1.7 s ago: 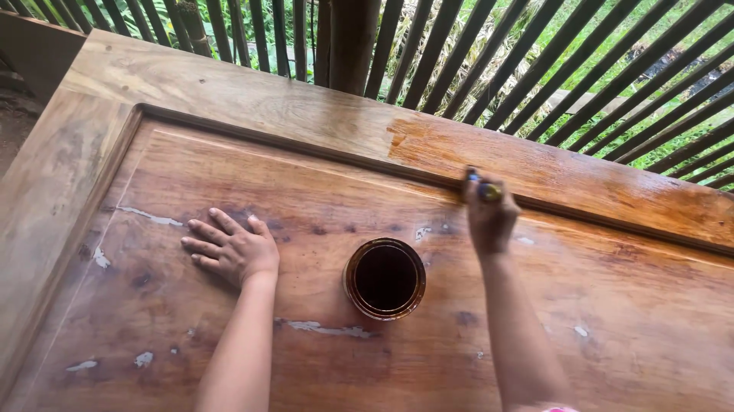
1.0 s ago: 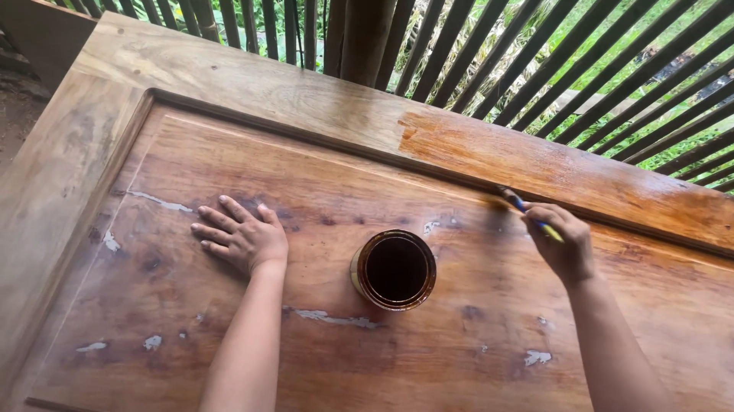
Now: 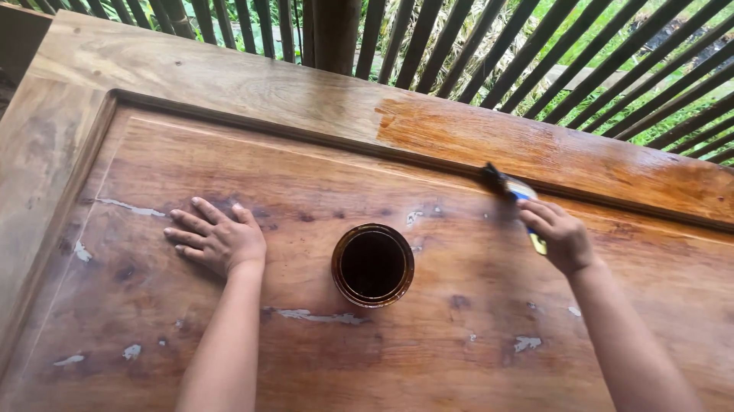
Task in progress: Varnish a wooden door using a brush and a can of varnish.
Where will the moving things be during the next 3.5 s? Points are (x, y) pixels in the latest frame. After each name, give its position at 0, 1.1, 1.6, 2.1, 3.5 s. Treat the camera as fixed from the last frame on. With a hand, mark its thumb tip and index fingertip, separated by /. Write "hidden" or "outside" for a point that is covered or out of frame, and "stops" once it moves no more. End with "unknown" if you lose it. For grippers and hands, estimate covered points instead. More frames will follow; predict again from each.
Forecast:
blue-handled paintbrush: (518, 199) (461, 158) (580, 407) outside outside
yellow and green varnish can: (373, 265) (373, 265) (373, 265) (376, 266) (154, 410)
left hand: (237, 207)/(194, 200) (236, 210)/(191, 199) (281, 252)/(292, 220) (375, 299)/(343, 243) outside/(116, 380)
right hand: (529, 219)/(521, 214) (479, 163)/(485, 156) outside outside outside

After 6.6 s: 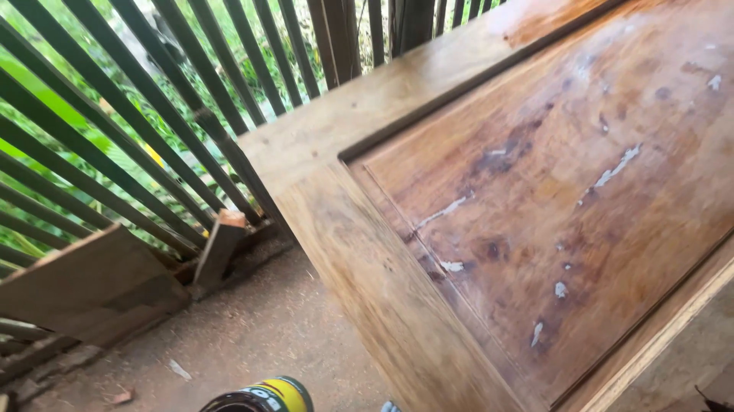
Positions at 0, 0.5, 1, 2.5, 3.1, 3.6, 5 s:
blue-handled paintbrush: hidden (607, 394) (459, 287) (464, 154) (492, 158) (513, 147) (564, 196)
yellow and green varnish can: hidden hidden hidden (453, 155) (482, 133) stops

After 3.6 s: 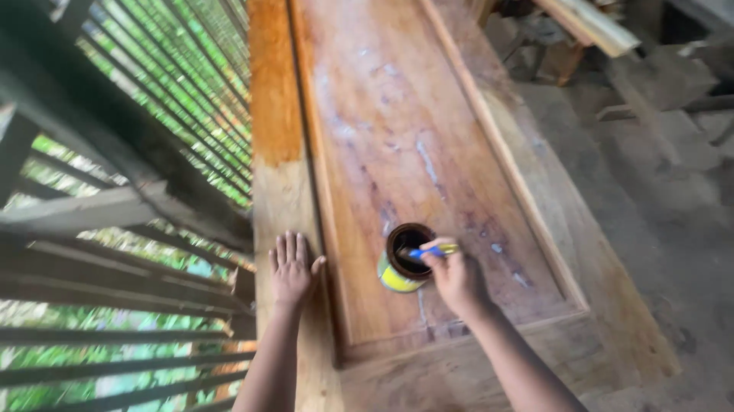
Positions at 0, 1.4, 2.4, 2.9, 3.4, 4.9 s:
blue-handled paintbrush: (422, 252) (464, 243) (486, 251) (491, 255) (341, 277) (290, 231)
left hand: (325, 258)/(300, 234) (327, 237)/(302, 216) outside/(307, 393) (322, 369)/(317, 327) (293, 403)/(265, 375) outside
right hand: (425, 257)/(430, 250) (480, 238)/(480, 242) (518, 258)/(500, 257) (502, 265)/(494, 263) (353, 245)/(357, 247) (290, 235)/(294, 230)

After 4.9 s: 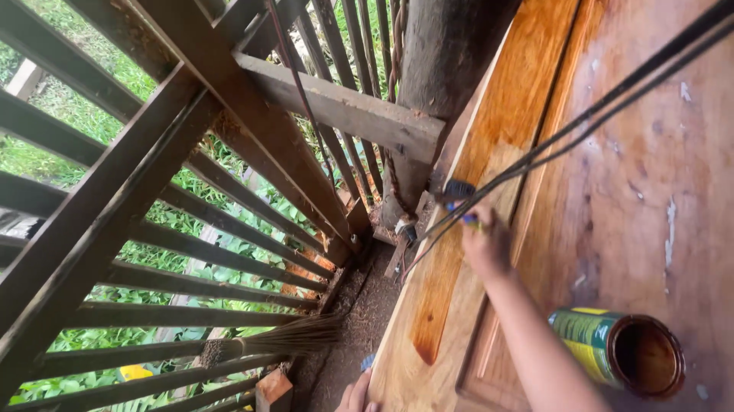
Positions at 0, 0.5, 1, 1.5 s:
blue-handled paintbrush: (461, 206) (478, 318) (495, 179) (466, 263)
left hand: (374, 399)/(363, 372) (382, 392)/(374, 363) (375, 391)/(367, 364) (380, 379)/(374, 351)
right hand: (457, 210)/(468, 208) (477, 315)/(485, 307) (502, 166)/(530, 159) (468, 254)/(489, 252)

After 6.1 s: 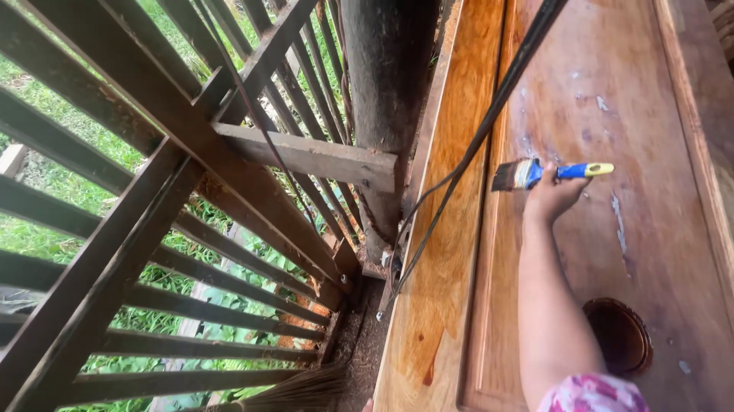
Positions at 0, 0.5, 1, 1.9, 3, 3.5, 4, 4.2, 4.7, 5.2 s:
blue-handled paintbrush: (544, 174) (538, 145) (515, 196) (504, 408) (532, 379) (505, 245) (500, 218) (485, 308) outside (436, 335)
right hand: (546, 164)/(567, 165) (563, 133)/(565, 133) (512, 190)/(539, 187) (502, 397)/(512, 398) (527, 366)/(540, 364) (503, 236)/(522, 232) (502, 211)/(522, 209) (480, 303)/(486, 304) outside (429, 331)/(430, 333)

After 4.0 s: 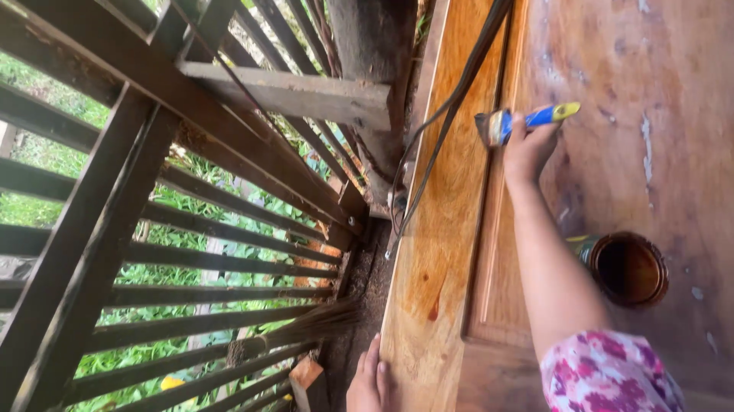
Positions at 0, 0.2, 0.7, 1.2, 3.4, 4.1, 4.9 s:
blue-handled paintbrush: (518, 122) (492, 210) (464, 343) (439, 235) (676, 272) (697, 260) (691, 273)
yellow and green varnish can: (619, 268) (619, 268) (619, 268) (619, 268) (619, 268) (619, 268) (605, 257)
left hand: (381, 364)/(374, 337) (382, 361)/(374, 333) (379, 373)/(375, 346) (364, 409)/(367, 390) outside (549, 307)/(517, 257) (574, 287)/(545, 230)
right hand: (521, 114)/(544, 111) (487, 205)/(493, 207) (463, 338)/(463, 336) (433, 231)/(433, 231) (686, 264)/(688, 266) (711, 253)/(714, 255) (681, 278)/(714, 278)

